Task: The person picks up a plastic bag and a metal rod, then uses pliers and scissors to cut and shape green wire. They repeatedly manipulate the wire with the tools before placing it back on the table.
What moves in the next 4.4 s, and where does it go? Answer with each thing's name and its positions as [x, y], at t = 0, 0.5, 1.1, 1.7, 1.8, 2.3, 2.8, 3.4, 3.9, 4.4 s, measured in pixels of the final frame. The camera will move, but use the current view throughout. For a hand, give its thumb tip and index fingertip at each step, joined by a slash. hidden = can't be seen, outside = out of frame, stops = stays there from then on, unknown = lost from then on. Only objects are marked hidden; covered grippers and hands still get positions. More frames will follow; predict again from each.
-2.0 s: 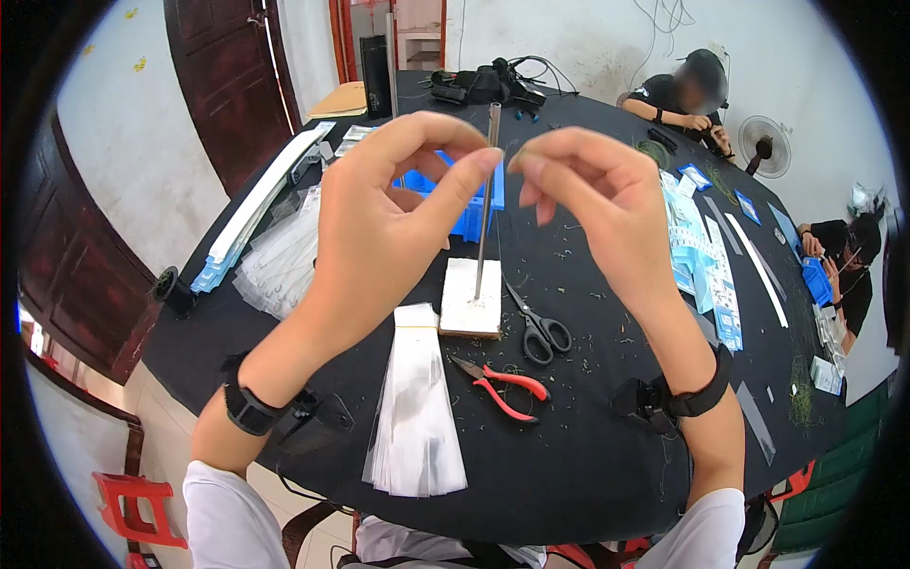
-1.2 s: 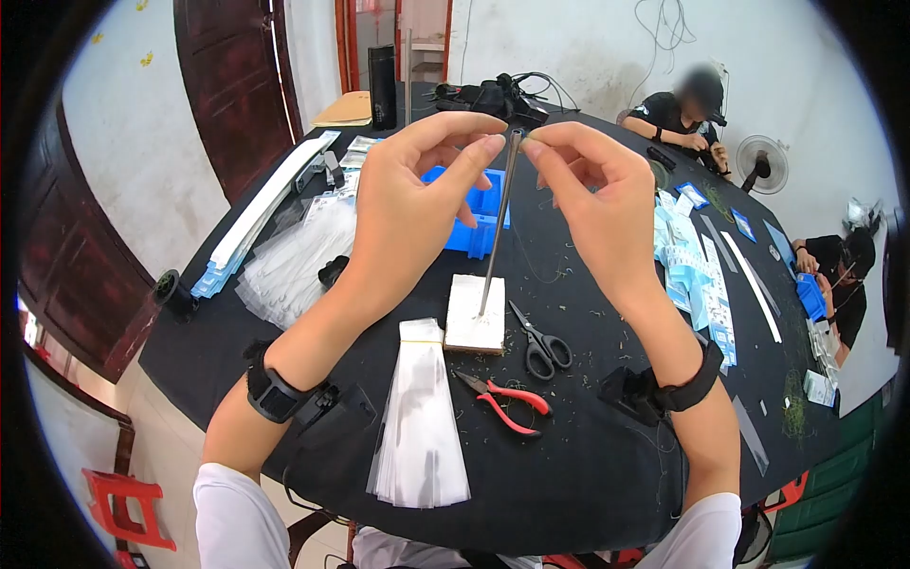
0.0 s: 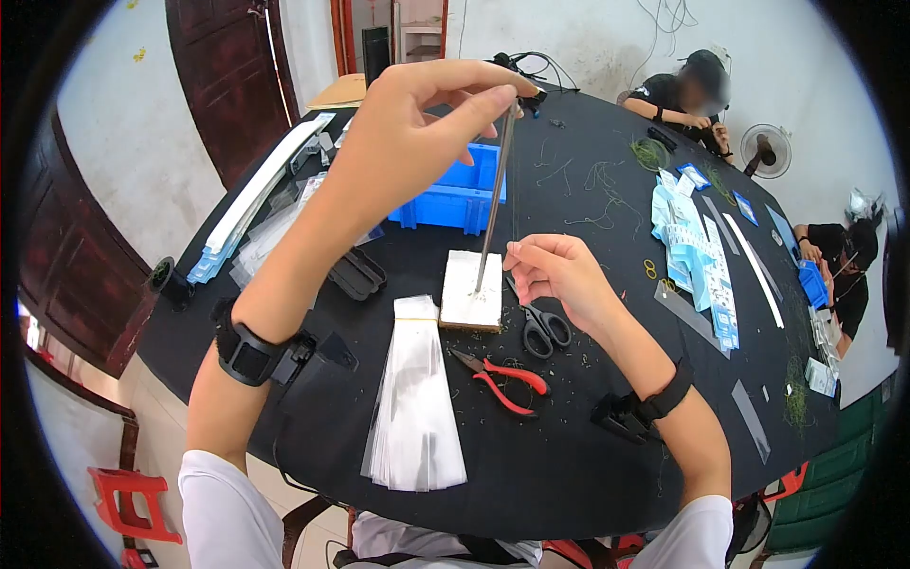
clear plastic sleeve: hidden hidden [413, 400] [404, 414] [400, 419] [409, 347] [397, 78] [440, 40] [434, 39] [448, 41]
left hand: [512, 100]/[520, 95] [534, 100]/[523, 103] [418, 382]/[371, 374] [409, 430]/[413, 438] [407, 424]/[415, 435] [428, 386]/[435, 384] [439, 94]/[439, 125] [477, 49]/[476, 81] [472, 46]/[468, 76] [492, 64]/[486, 86]
right hand: [513, 246]/[508, 267] [516, 243]/[511, 265] [504, 244]/[497, 266] [497, 249]/[489, 269] [496, 249]/[487, 268] [493, 251]/[482, 269] stops

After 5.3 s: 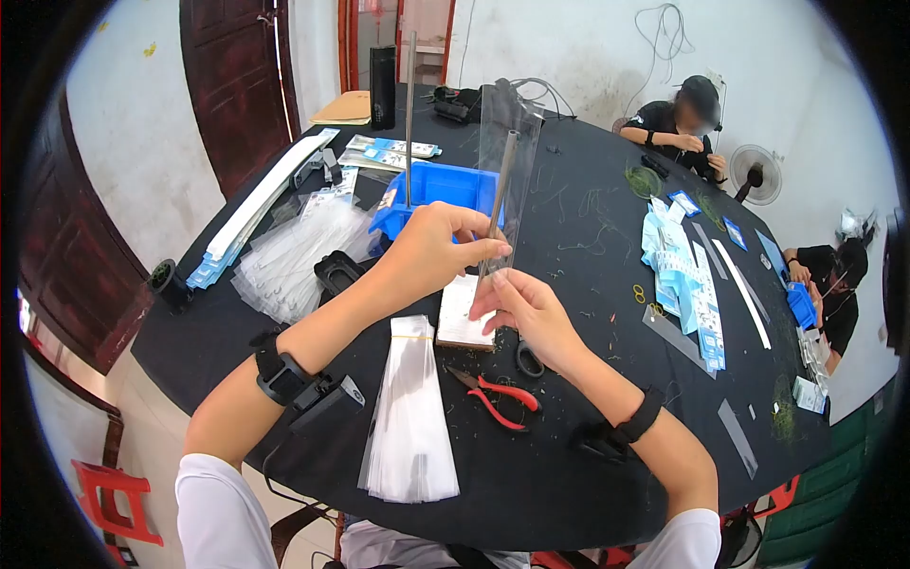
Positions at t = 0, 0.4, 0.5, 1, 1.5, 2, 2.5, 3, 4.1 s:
clear plastic sleeve: [506, 178] [509, 195] [508, 204] [507, 204] [505, 201] [532, 40] [396, 11] [277, 225] [321, 337]
thin green line with hook: [506, 203] [509, 202] [508, 207] [509, 204] [510, 202] [536, 32] [401, 10] [280, 223] [323, 340]
left hand: [499, 249]/[494, 248] [496, 274]/[492, 274] [496, 277]/[491, 277] [494, 282]/[491, 281] [496, 291]/[490, 281] [545, 62]/[545, 57] [390, 48]/[404, 45] [240, 287]/[246, 289] [327, 346]/[346, 340]
right hand: [494, 280]/[478, 294] [548, 225]/[536, 228] [553, 187]/[544, 178] [530, 139]/[527, 131] [534, 119]/[532, 114] outside unknown

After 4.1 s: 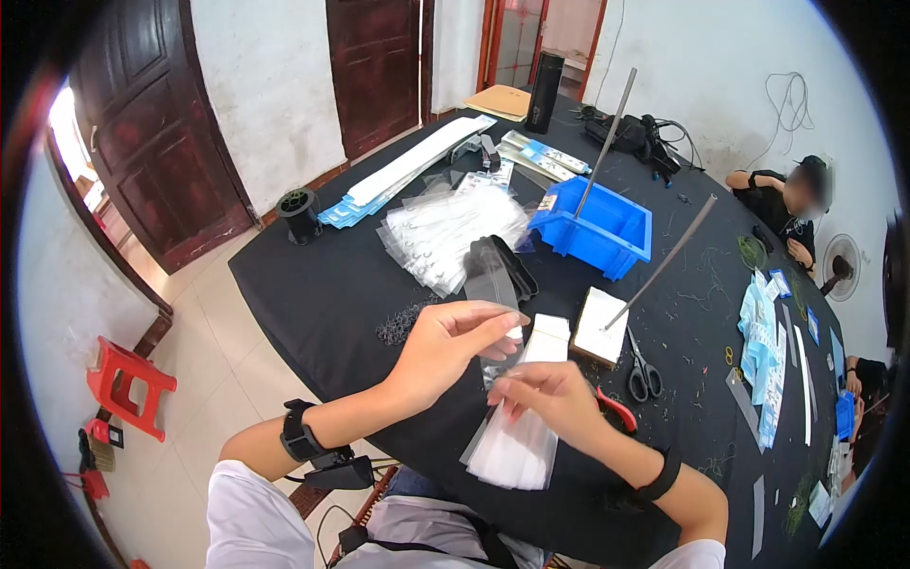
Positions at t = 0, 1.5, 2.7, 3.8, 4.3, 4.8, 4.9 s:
clear plastic sleeve: [496, 313] [470, 226] hidden hidden hidden hidden hidden
thin green line with hook: hidden hidden [684, 353] [653, 383] [639, 398] [617, 382] [617, 378]
left hand: [511, 323]/[521, 322] [442, 208]/[438, 201] [674, 366]/[672, 370] [652, 356]/[655, 377] [635, 399]/[636, 401] [609, 380]/[613, 383] [609, 376]/[612, 378]
right hand: [503, 384]/[492, 388] [669, 331]/[661, 335] [701, 344]/[692, 341] [642, 407]/[648, 396] [650, 409]/[654, 392] [612, 426]/[628, 403] [601, 427]/[616, 404]

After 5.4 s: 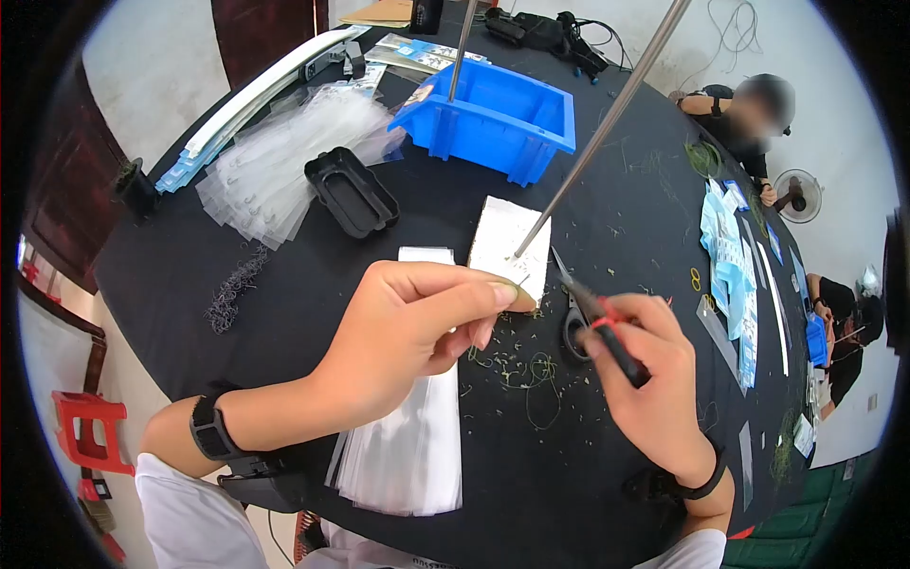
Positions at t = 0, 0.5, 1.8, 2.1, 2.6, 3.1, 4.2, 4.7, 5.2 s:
red-handled pliers: [597, 321] [589, 325] [586, 349] [579, 347] [582, 378] [592, 323] [573, 336] [574, 345] [580, 330]
thin green line with hook: [519, 290] [531, 304] [545, 365] [546, 369] [533, 367] [521, 312] [515, 309] [524, 306] [522, 304]
left hand: [504, 290]/[518, 305] [512, 305]/[529, 324] [532, 367]/[537, 374] [533, 371]/[539, 381] [527, 371]/[538, 380] [504, 316]/[519, 319] [499, 322]/[517, 312] stops
right hand: [596, 351]/[602, 332] [583, 365]/[591, 331] [561, 377]/[564, 357] [561, 374]/[565, 351] [558, 393]/[566, 366] [570, 361]/[575, 323] [570, 370]/[579, 337] [558, 379]/[562, 361] [564, 370]/[575, 338]

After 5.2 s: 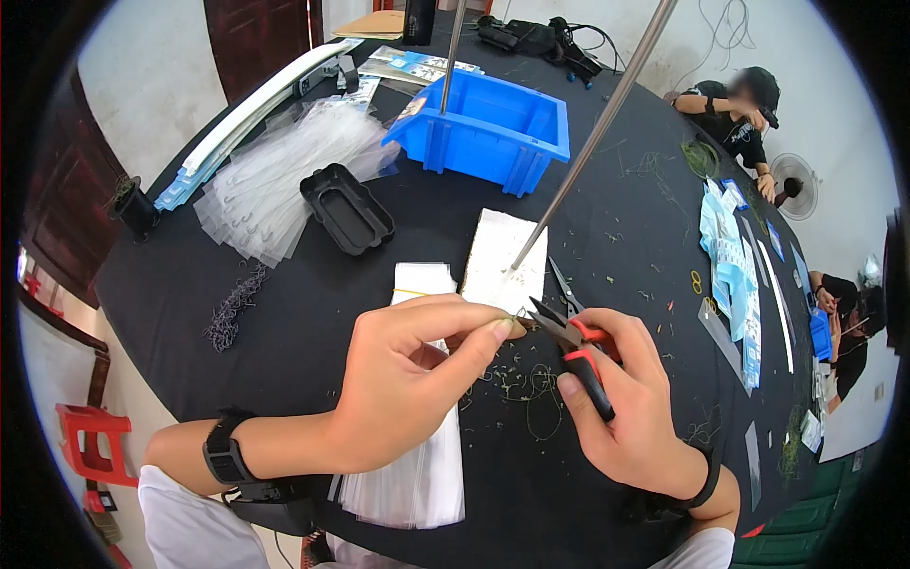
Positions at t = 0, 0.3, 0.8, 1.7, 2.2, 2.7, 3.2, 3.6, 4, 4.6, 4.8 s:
red-handled pliers: [577, 343] [570, 351] [577, 353] [587, 363] [588, 358] [573, 381] [557, 357] [556, 368] [552, 369] stops
thin green line with hook: [518, 319] [517, 323] [517, 325] [537, 379] [538, 376] [532, 391] [514, 317] [511, 329] stops
left hand: [494, 331]/[510, 322] [495, 337]/[508, 325] [492, 337]/[504, 330] [516, 384]/[527, 374] [519, 383]/[526, 375] [519, 387]/[522, 386] [496, 329]/[503, 316] [494, 342]/[496, 336] stops
right hand: [562, 382]/[572, 350] [559, 383]/[573, 360] [549, 381]/[569, 369] [541, 400]/[552, 368] [548, 392]/[558, 367] [558, 395]/[568, 373] [542, 392]/[546, 370] [542, 398]/[548, 387] [538, 402]/[541, 397] [544, 400]/[537, 423] [541, 400]/[542, 422]

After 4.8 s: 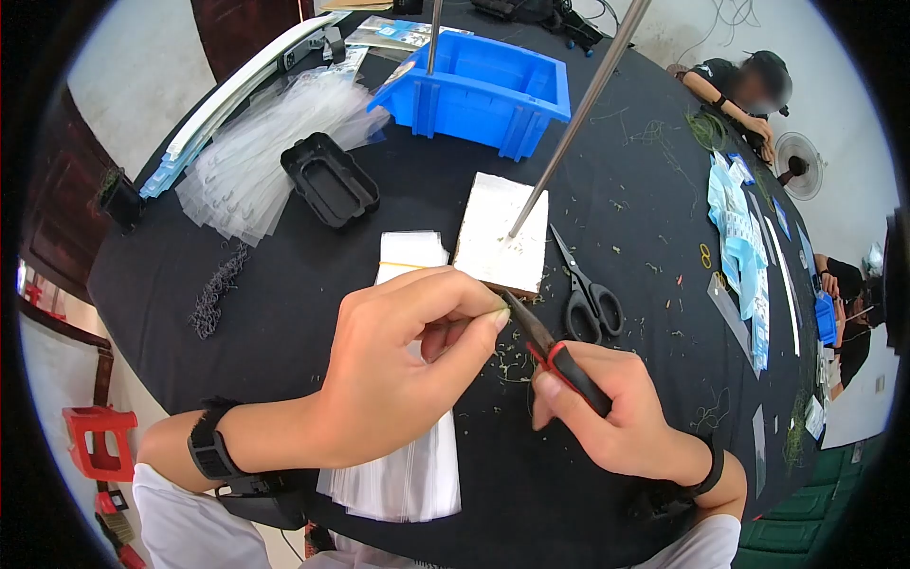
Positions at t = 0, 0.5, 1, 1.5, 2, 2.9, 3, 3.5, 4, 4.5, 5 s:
red-handled pliers: [550, 351] [552, 348] [586, 318] [613, 334] [573, 318] [566, 324] [576, 319] [566, 325] [574, 335] [605, 305] [584, 308]
thin green line with hook: [508, 307] [508, 314] [511, 305] [543, 362] [512, 289] [509, 295] [513, 292] [508, 293] [513, 300] [532, 333] [550, 368]
left hand: [487, 324]/[488, 320] [488, 328]/[488, 322] [493, 315]/[500, 319] [527, 368]/[527, 369] [487, 302]/[501, 303] [488, 304]/[502, 302] [486, 304]/[500, 299] [485, 304]/[500, 298] [493, 307]/[502, 305] [505, 338]/[511, 327] [512, 372]/[545, 357]
right hand: [542, 384]/[544, 408] [544, 387]/[541, 387] [554, 352]/[555, 326] [557, 371]/[562, 349] [557, 358]/[565, 324] [570, 355]/[576, 330] [566, 356]/[575, 328] [566, 354]/[575, 334] [553, 367]/[565, 348] [562, 350]/[553, 335] [567, 356]/[545, 365]

